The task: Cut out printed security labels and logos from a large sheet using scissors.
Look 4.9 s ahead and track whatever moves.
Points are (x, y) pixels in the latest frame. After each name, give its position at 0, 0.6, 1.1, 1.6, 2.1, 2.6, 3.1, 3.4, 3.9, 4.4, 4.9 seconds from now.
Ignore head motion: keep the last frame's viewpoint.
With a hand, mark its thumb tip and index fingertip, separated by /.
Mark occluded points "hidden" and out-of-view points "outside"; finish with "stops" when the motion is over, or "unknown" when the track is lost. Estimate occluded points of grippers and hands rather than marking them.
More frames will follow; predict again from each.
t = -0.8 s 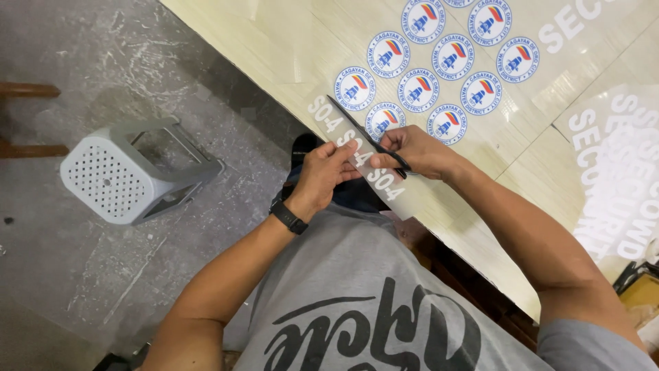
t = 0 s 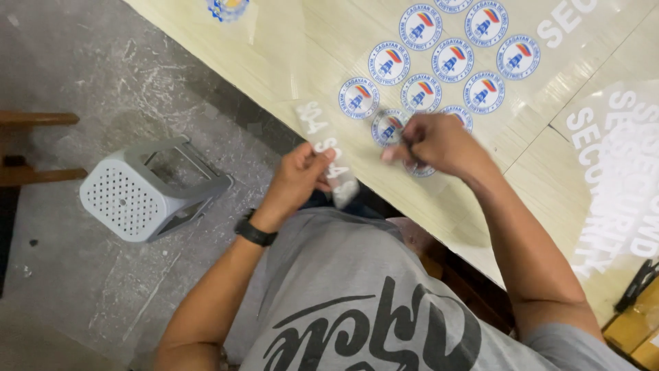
black scissors: (404, 142) (422, 200) (498, 180) (468, 98) (468, 145) (484, 120) (470, 99) (504, 101) (421, 155) (416, 132) (456, 108)
clear SO-4 label strip: (325, 149) (383, 78) (399, 88) (410, 95) (420, 100) (392, 110) (385, 106) (407, 101) (411, 86) (402, 82) (348, 65)
large clear sheet with logos and security text: (484, 57) (479, 130) (474, 159) (447, 131) stops
left hand: (332, 153)/(331, 155) (400, 63)/(370, 60) (439, 138)/(451, 131) (460, 95)/(454, 128) (400, 84)/(404, 88) (416, 97)/(408, 106) (414, 112)/(444, 70) (416, 114)/(436, 104) (417, 100)/(453, 74) (406, 98)/(444, 77) (355, 74)/(382, 51)
right hand: (387, 157)/(405, 147) (414, 227)/(441, 201) (466, 180)/(491, 197) (414, 137)/(462, 127) (437, 160)/(464, 167) (449, 129)/(455, 137) (419, 107)/(440, 115) (448, 109)/(468, 121) (405, 178)/(413, 180) (395, 163)/(414, 166) (422, 139)/(433, 142)

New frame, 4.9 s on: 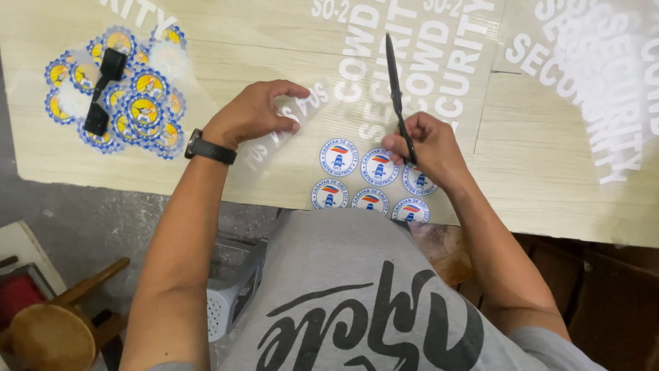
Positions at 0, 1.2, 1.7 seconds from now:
black scissors: (397, 103) (370, 61) (356, 160)
left hand: (295, 128)/(306, 94) (299, 136)/(316, 102) (301, 136)/(317, 84)
right hand: (383, 147)/(396, 141) (348, 111)/(369, 97) (359, 195)/(380, 177)

